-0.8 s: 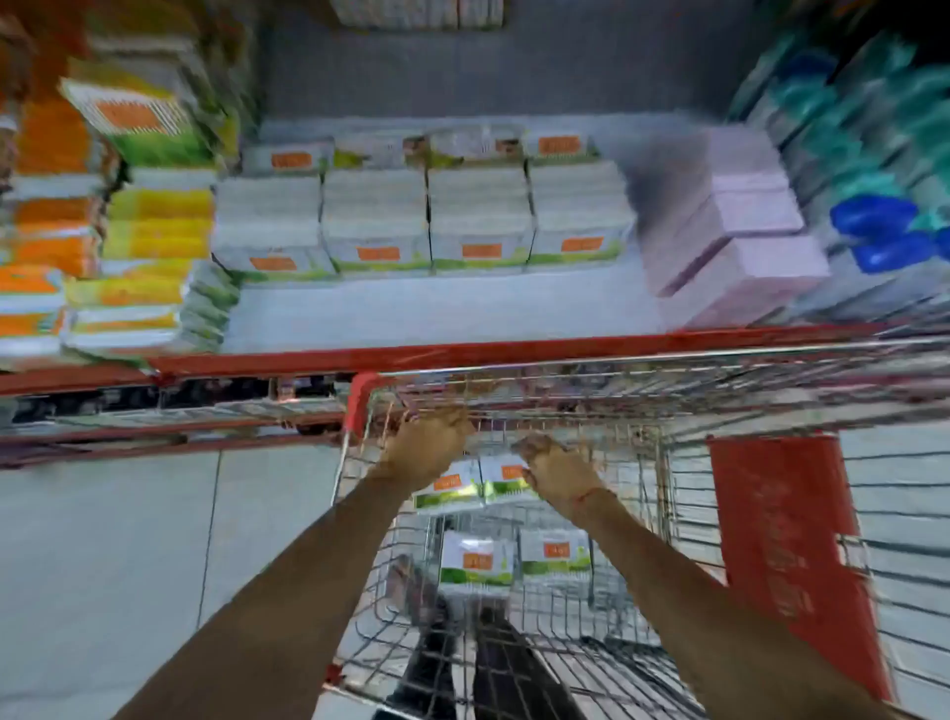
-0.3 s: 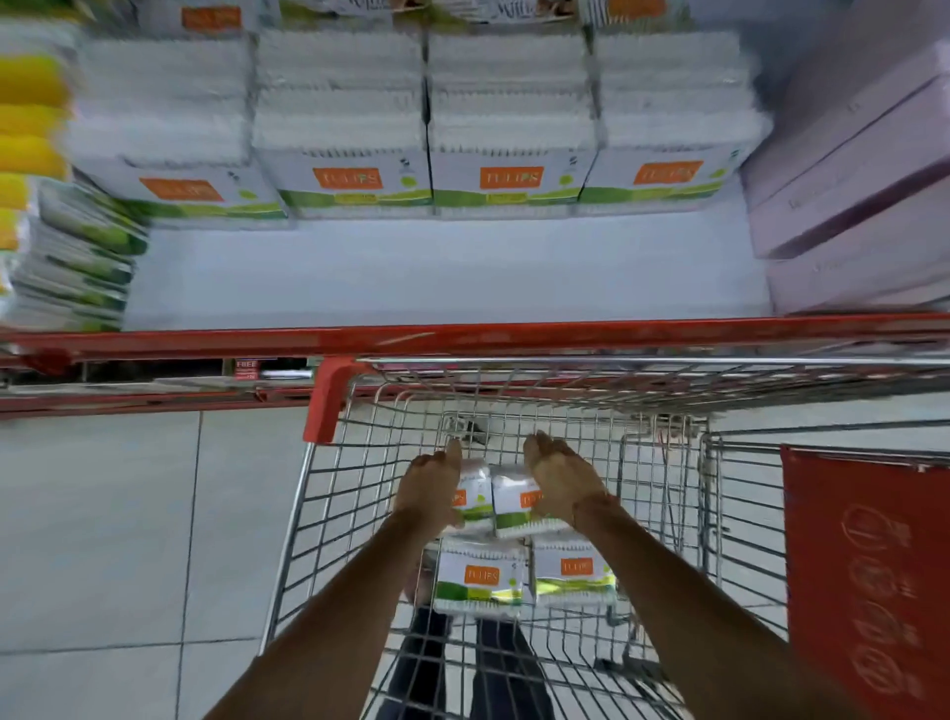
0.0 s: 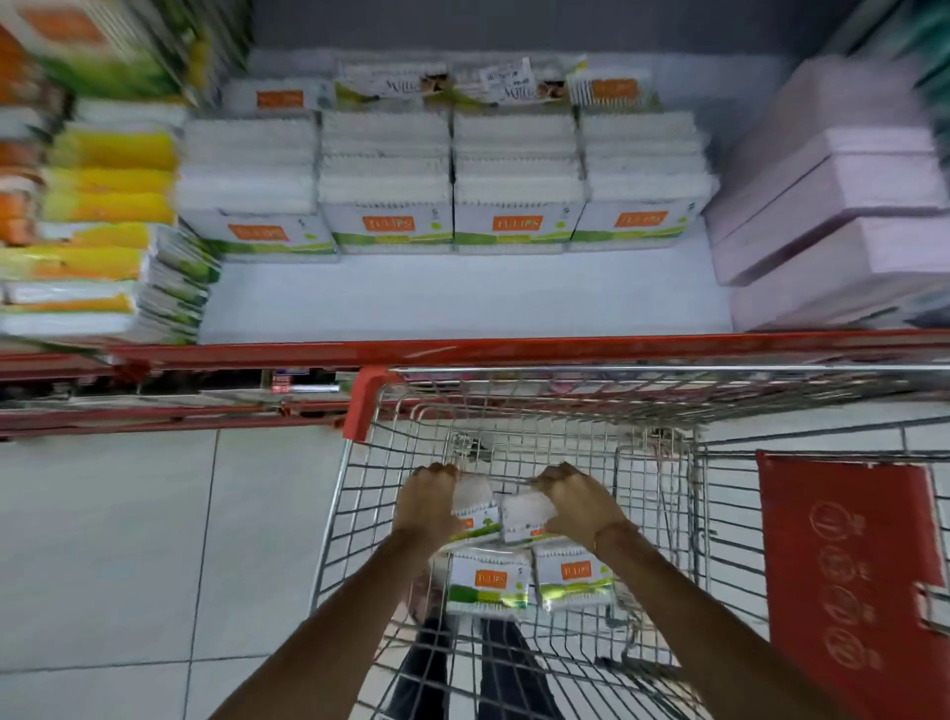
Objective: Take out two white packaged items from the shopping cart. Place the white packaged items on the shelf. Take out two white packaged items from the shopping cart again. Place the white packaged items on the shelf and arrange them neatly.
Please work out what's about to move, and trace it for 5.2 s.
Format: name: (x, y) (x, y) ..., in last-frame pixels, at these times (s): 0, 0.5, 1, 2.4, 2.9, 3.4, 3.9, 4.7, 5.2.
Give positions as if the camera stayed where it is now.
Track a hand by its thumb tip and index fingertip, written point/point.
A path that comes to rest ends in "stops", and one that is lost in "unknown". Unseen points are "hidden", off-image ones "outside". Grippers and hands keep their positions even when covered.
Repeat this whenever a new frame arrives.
white Tulips cotton swab pack: (468, 512) (410, 426) (273, 284) (238, 300) (238, 300) (238, 300) (238, 300) (238, 301) (245, 255)
white Tulips cotton swab pack: (533, 517) (531, 428) (374, 273) (379, 293) (379, 293) (379, 293) (379, 293) (373, 295) (387, 257)
white Tulips cotton swab pack: (488, 580) (488, 580) hidden (502, 580) (491, 561) (586, 337) (572, 285) (552, 295) (552, 295)
white Tulips cotton swab pack: (573, 574) (573, 574) hidden (560, 573) (577, 544) (728, 309) (685, 286) (682, 293) (682, 293)
left hand: (468, 522)/(455, 475) (401, 464)/(403, 368) (252, 308)/(248, 216) (487, 582)/(495, 532) (484, 574)/(492, 519) (575, 377)/(580, 263) (559, 314)/(575, 223) (205, 283)/(230, 320) (237, 244)/(252, 268)
right hand: (545, 525)/(527, 474) (556, 480)/(541, 392) (393, 291)/(376, 209) (584, 573)/(567, 526) (591, 566)/(581, 506) (758, 354)/(753, 252) (708, 319)/(698, 234) (393, 311)/(402, 316) (388, 258)/(398, 263)

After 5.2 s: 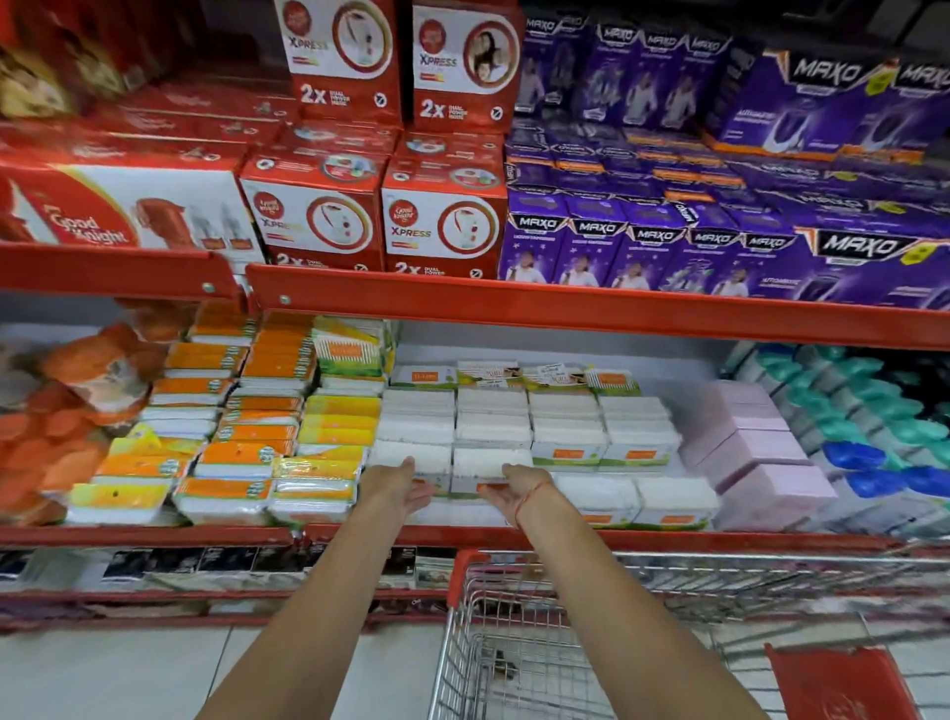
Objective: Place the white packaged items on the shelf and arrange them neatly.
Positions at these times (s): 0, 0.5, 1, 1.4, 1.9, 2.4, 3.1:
white Tulips cotton swab pack: (598, 499) (598, 499) (597, 500) (575, 475) (580, 466) stops
white Tulips cotton swab pack: (675, 502) (675, 502) (674, 500) (656, 476) (663, 468) (653, 467) (653, 467)
left hand: (416, 461)/(409, 474) (448, 476)/(442, 503) (595, 487)/(582, 514) (571, 465)/(561, 478) (561, 462)/(557, 476) (464, 481)/(438, 398) (472, 492)/(443, 392)
right hand: (495, 472)/(493, 474) (515, 486)/(518, 502) (679, 501)/(673, 509) (656, 474)/(648, 485) (636, 462)/(634, 493) (465, 473)/(484, 392) (477, 491)/(497, 392)

